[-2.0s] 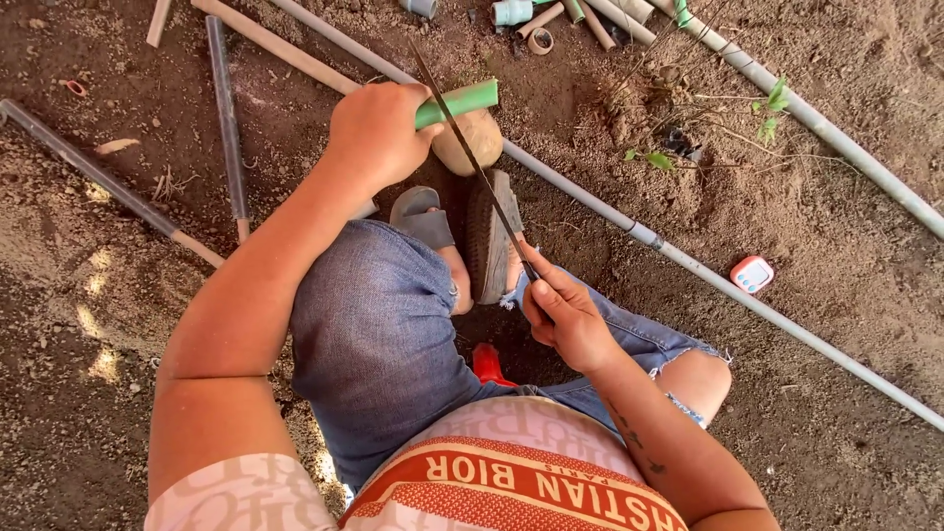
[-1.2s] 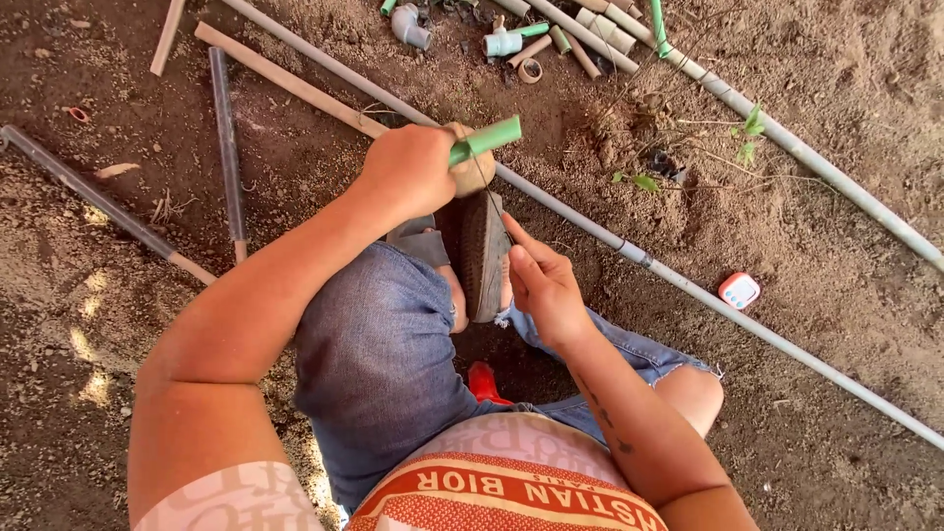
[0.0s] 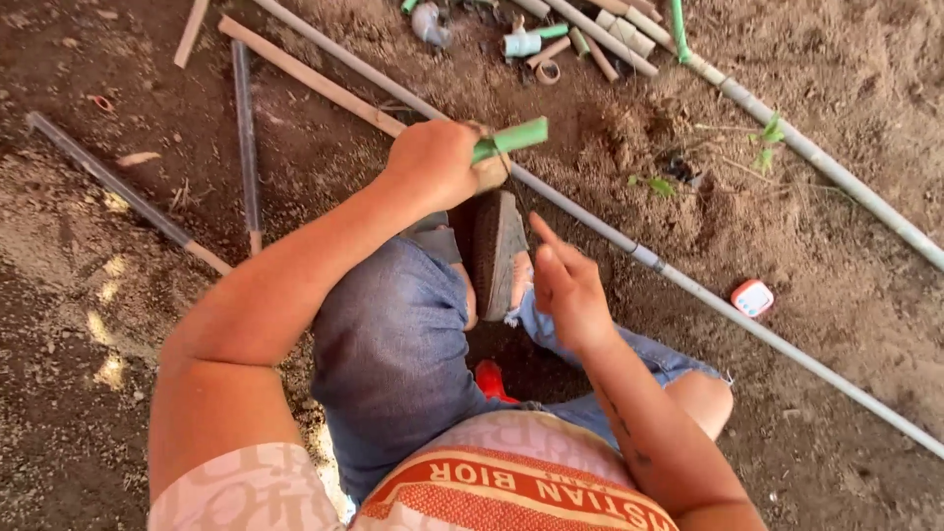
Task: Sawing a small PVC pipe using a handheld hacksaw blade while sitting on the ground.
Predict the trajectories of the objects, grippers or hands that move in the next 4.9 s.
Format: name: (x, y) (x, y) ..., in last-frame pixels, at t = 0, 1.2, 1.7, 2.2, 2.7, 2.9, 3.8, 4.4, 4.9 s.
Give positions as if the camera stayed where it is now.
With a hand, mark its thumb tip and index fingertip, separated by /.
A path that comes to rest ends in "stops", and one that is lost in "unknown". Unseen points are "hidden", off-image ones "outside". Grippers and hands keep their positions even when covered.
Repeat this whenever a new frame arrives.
short green PVC pipe: (507, 140) (487, 131) (497, 130) (498, 151) (456, 114) (460, 129) (492, 133) (503, 141) (518, 155)
hacksaw blade: (506, 171) (481, 144) (492, 164) (483, 150) (497, 209) (498, 212) (494, 178) (484, 135) (493, 127)
left hand: (483, 165)/(469, 164) (443, 163)/(446, 154) (452, 158)/(444, 154) (464, 167)/(450, 170) (445, 133)/(426, 127) (444, 153)/(421, 147) (463, 156)/(451, 139) (477, 156)/(453, 166) (495, 173)/(480, 169)
right hand: (548, 251)/(532, 222) (544, 263)/(532, 235) (524, 247)/(517, 214) (534, 259)/(521, 229) (523, 267)/(513, 235) (524, 260)/(513, 230) (523, 247)/(512, 216) (535, 242)/(525, 215) (536, 236)/(528, 202)

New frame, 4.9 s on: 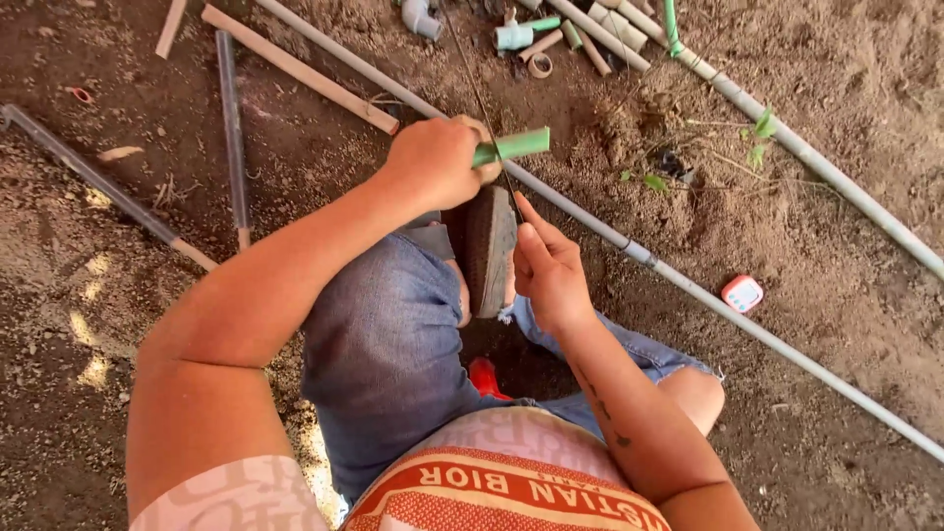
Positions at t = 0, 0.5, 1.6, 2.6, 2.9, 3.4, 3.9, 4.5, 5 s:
short green PVC pipe: (509, 146) (500, 132) (496, 110) (457, 95) (468, 110) (443, 109) (456, 135) (455, 116) (487, 153)
hacksaw blade: (484, 118) (503, 122) (510, 200) (490, 168) (473, 157) (452, 159) (466, 170) (469, 172) (481, 169)
left hand: (486, 165)/(470, 161) (477, 159)/(470, 144) (467, 123)/(465, 149) (449, 130)/(429, 129) (445, 144)/(438, 143) (435, 139)/(414, 142) (442, 159)/(417, 167) (443, 146)/(426, 149) (471, 175)/(447, 165)
right hand: (528, 229)/(519, 195) (538, 251)/(522, 215) (542, 274)/(530, 239) (559, 288)/(551, 256) (542, 298)/(537, 265) (518, 288)/(515, 259) (513, 264)/(506, 234) (514, 266)/(506, 232) (522, 255)/(512, 225)

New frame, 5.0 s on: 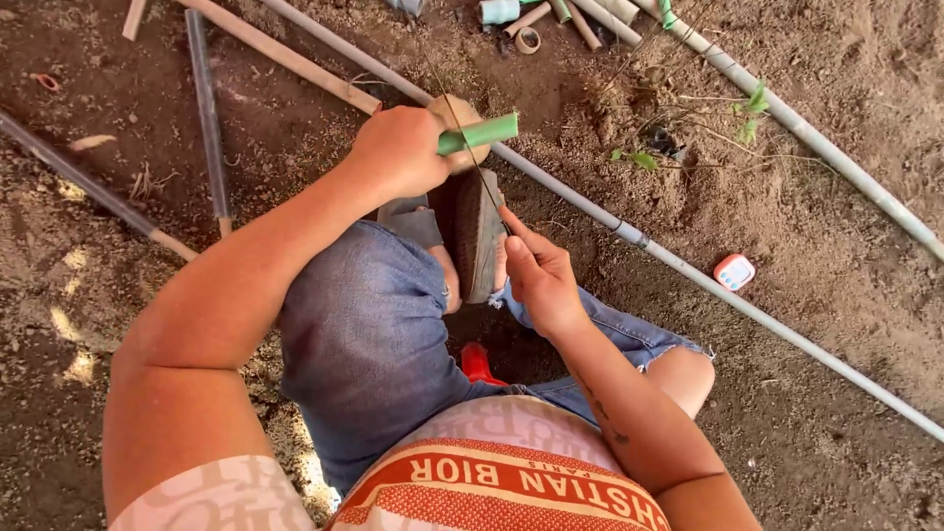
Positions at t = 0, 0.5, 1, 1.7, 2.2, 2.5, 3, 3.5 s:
short green PVC pipe: (476, 134) (467, 109) (464, 101) (474, 110) (477, 109) (479, 113) (466, 110) (455, 94)
hacksaw blade: (470, 152) (458, 120) (463, 114) (477, 118) (473, 124) (470, 130) (465, 142) (464, 145)
left hand: (460, 158)/(435, 147) (452, 138)/(438, 126) (443, 126)/(427, 137) (444, 127)/(449, 128) (447, 124)/(452, 134) (446, 128)/(444, 136) (435, 151)/(434, 147) (437, 124)/(425, 111)
right hand: (514, 241)/(504, 210) (517, 249)/(502, 216) (518, 256)/(512, 231) (523, 247)/(516, 220) (520, 248)/(512, 216) (520, 252)/(510, 220) (527, 266)/(512, 236) (530, 269)/(512, 238)

